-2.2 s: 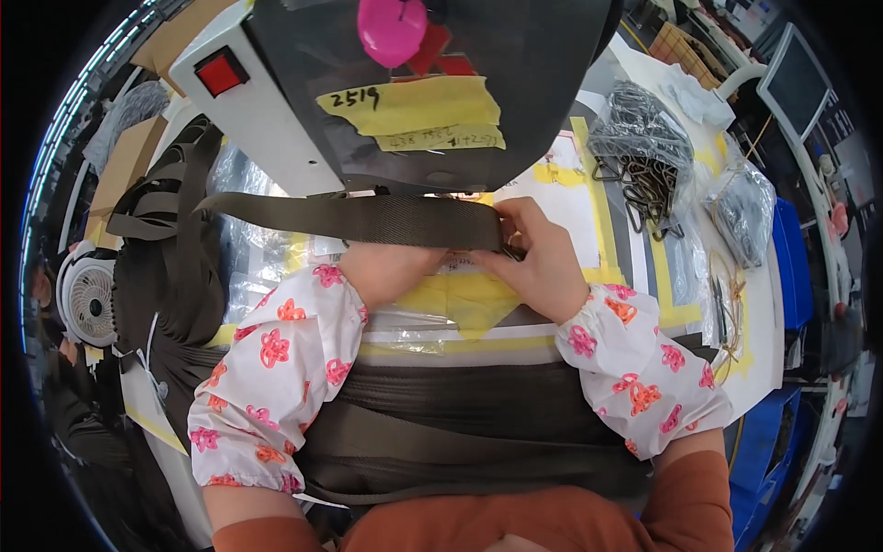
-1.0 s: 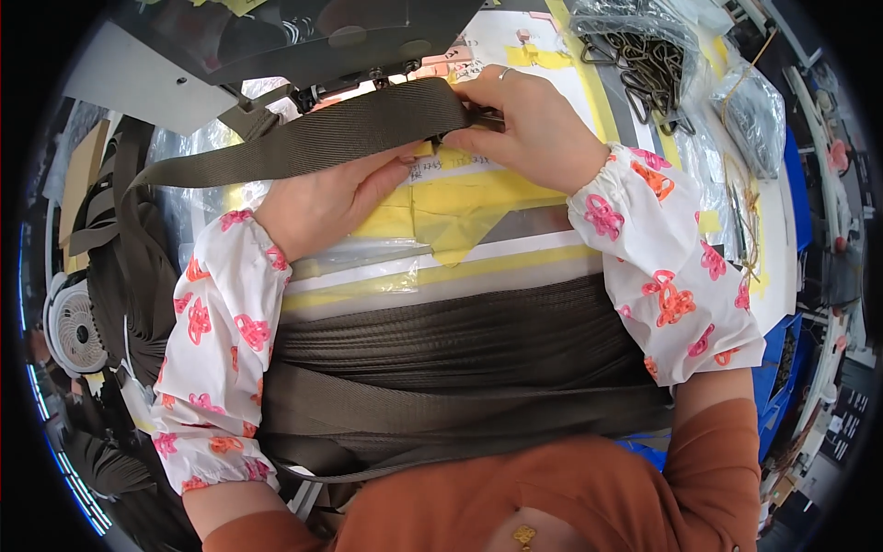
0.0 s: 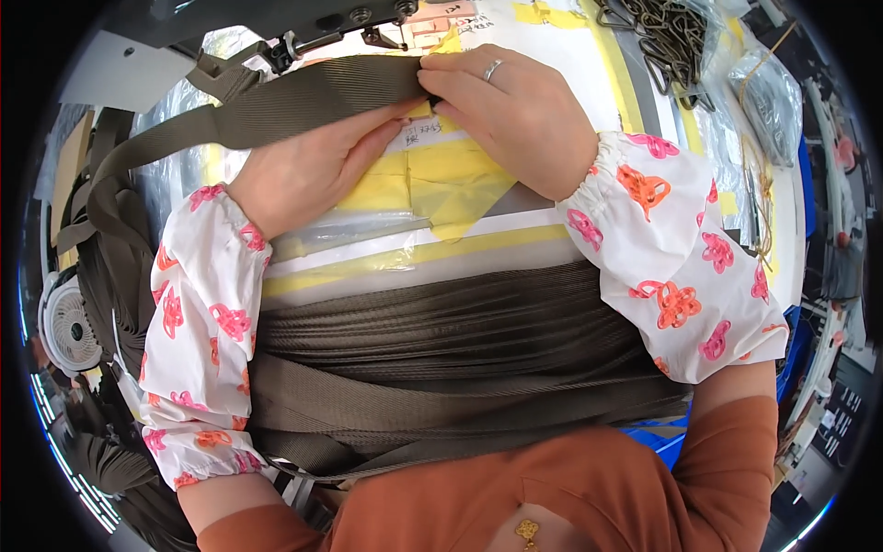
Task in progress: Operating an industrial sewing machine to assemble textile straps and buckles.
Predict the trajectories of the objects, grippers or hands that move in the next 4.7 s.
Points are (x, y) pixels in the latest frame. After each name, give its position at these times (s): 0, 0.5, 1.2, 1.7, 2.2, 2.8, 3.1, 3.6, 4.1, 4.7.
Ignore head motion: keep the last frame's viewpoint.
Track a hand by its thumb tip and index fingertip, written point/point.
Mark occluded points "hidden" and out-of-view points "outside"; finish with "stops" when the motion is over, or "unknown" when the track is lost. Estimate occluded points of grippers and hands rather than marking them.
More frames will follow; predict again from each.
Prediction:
dark olive webbing strap: (279, 108) (243, 102) (218, 94) (218, 100) (231, 113) (226, 103) (231, 95) (235, 80) (212, 96) (210, 103)
dark metal snap hook: hidden hidden hidden (450, 70) (429, 58) (427, 48) hidden hidden hidden hidden
left hand: (383, 139)/(396, 106) (370, 143)/(396, 100) (351, 111)/(397, 85) (376, 130)/(410, 95) (367, 122)/(400, 94) (378, 105)/(385, 85) (378, 90)/(386, 73) (370, 75)/(383, 58) (399, 113)/(406, 96) (398, 124)/(402, 112)
right hand: (451, 107)/(433, 73) (464, 123)/(433, 86) (456, 105)/(436, 84) (478, 104)/(453, 81) (468, 119)/(448, 98) (473, 105)/(453, 85) (473, 85)/(455, 76) (473, 70)/(445, 58) (499, 112)/(452, 78) (492, 112)/(454, 83)

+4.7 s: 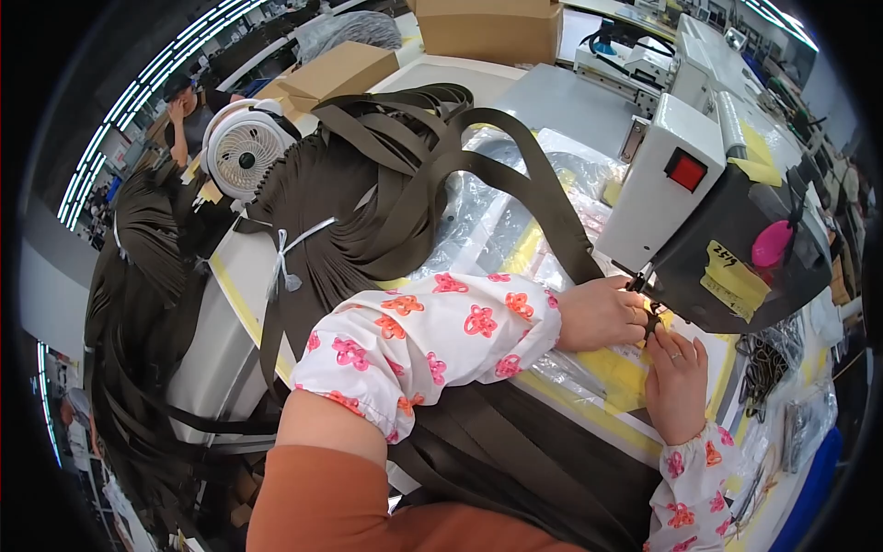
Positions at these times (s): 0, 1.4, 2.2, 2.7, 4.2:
dark olive webbing strap: (561, 230) (527, 191) (537, 179) (542, 172) (542, 172)
dark metal snap hook: hidden (647, 317) (621, 297) (601, 283) (601, 283)
left hand: (618, 339)/(624, 334) (522, 187)/(526, 165) (520, 148)/(528, 136) (543, 386)/(540, 380) (624, 396)/(608, 384)
right hand: (660, 368)/(657, 340) (657, 338)/(656, 324) (579, 261)/(582, 250) (611, 443)/(617, 433) (735, 336)/(746, 335)

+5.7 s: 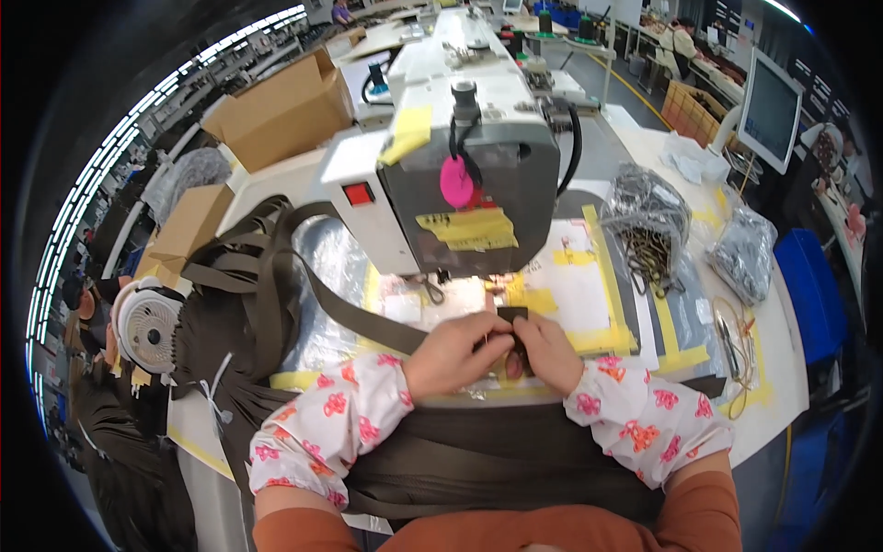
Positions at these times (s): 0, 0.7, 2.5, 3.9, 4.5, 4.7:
dark olive webbing strap: (370, 326) (373, 333) (422, 282) (410, 282) (377, 275) (383, 266)
dark metal snap hook: (519, 348) (516, 354) (532, 321) hidden hidden hidden
left hand: (503, 342)/(500, 330) (491, 343)/(497, 324) (476, 317)/(481, 301) (476, 322)/(486, 309) (464, 318)/(484, 303) (469, 319)/(492, 303)
right hand: (513, 318)/(503, 336) (508, 328)/(503, 354) (534, 280)/(513, 298) (518, 311)/(506, 298) stops

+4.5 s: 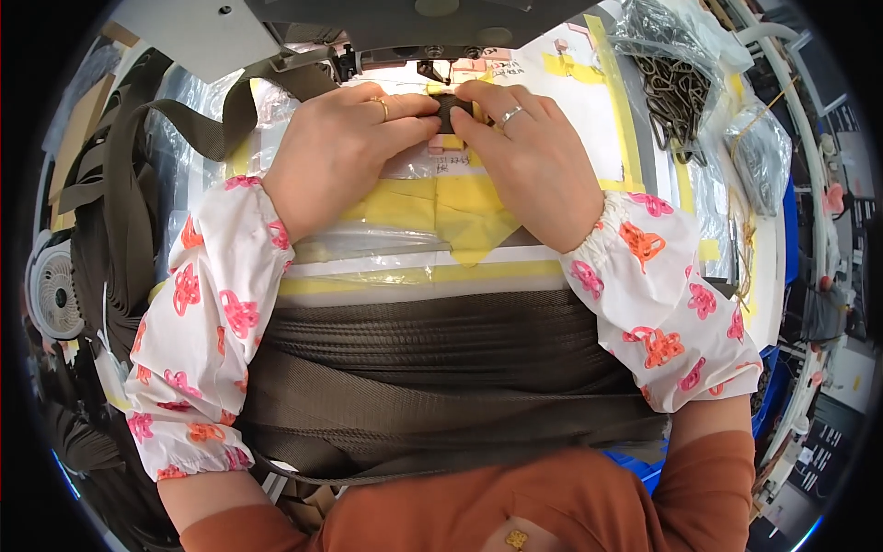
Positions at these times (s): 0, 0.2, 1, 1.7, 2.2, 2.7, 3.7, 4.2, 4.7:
dark olive webbing strap: (246, 97) (257, 81) (257, 110) (194, 88) (184, 85) (259, 111) (165, 90) (267, 95) (362, 114)
left hand: (395, 146)/(429, 121) (402, 148)/(442, 121) (408, 140)/(426, 119) (388, 111)/(426, 95) (392, 114)/(423, 94) (411, 154)/(415, 140) (399, 104)/(414, 96) (195, 101)/(197, 87) (154, 48)/(156, 32)
right hand: (484, 150)/(468, 118) (490, 147)/(471, 118) (494, 141)/(484, 132) (496, 109)/(482, 103) (498, 117)/(475, 93) (486, 141)/(480, 137) (483, 112)/(469, 107) (468, 119)/(455, 105) (414, 157)/(415, 140)

